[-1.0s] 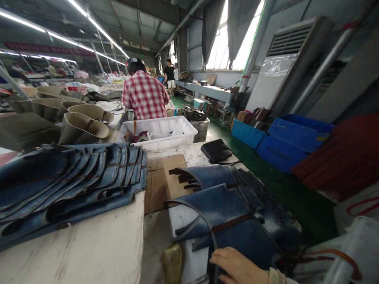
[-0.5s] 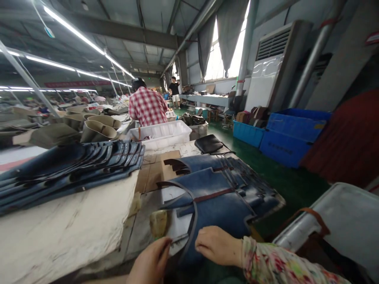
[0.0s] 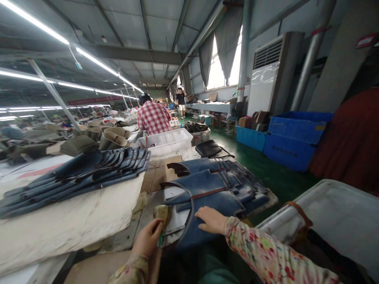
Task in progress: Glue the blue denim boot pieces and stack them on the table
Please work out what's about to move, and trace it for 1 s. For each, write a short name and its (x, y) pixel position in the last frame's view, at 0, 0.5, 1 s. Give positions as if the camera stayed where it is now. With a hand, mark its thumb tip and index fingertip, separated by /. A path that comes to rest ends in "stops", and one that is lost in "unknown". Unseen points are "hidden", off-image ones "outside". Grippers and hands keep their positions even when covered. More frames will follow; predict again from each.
right hand: (198, 228)/(196, 221) (205, 248)/(191, 225) (207, 246)/(189, 226)

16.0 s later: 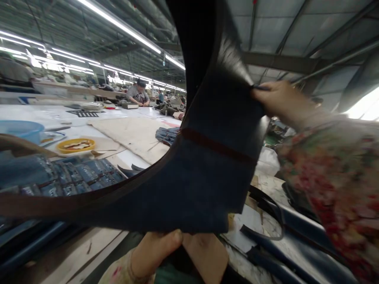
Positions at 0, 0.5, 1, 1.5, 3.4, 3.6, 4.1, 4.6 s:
blue denim boot piece with brown stripe: (210, 150) (190, 167) (190, 174) (186, 171) (190, 171) (190, 171) (190, 171) hidden
blue denim boot piece with brown stripe: (305, 229) (305, 229) (305, 229) (305, 229) (330, 256) (326, 250) outside (216, 147)
left hand: (186, 228)/(183, 202) (176, 176)/(173, 174) (174, 179)/(170, 175) (168, 180)/(166, 176) (231, 240)/(227, 238) (230, 239)/(228, 239) (235, 247)/(234, 242) (162, 194)/(164, 188)
right hand: (242, 99)/(241, 108) (209, 140)/(211, 138) (219, 177)/(219, 180) (209, 176)/(210, 177) (322, 282)/(328, 282) (330, 272)/(332, 271) outside (245, 102)/(246, 108)

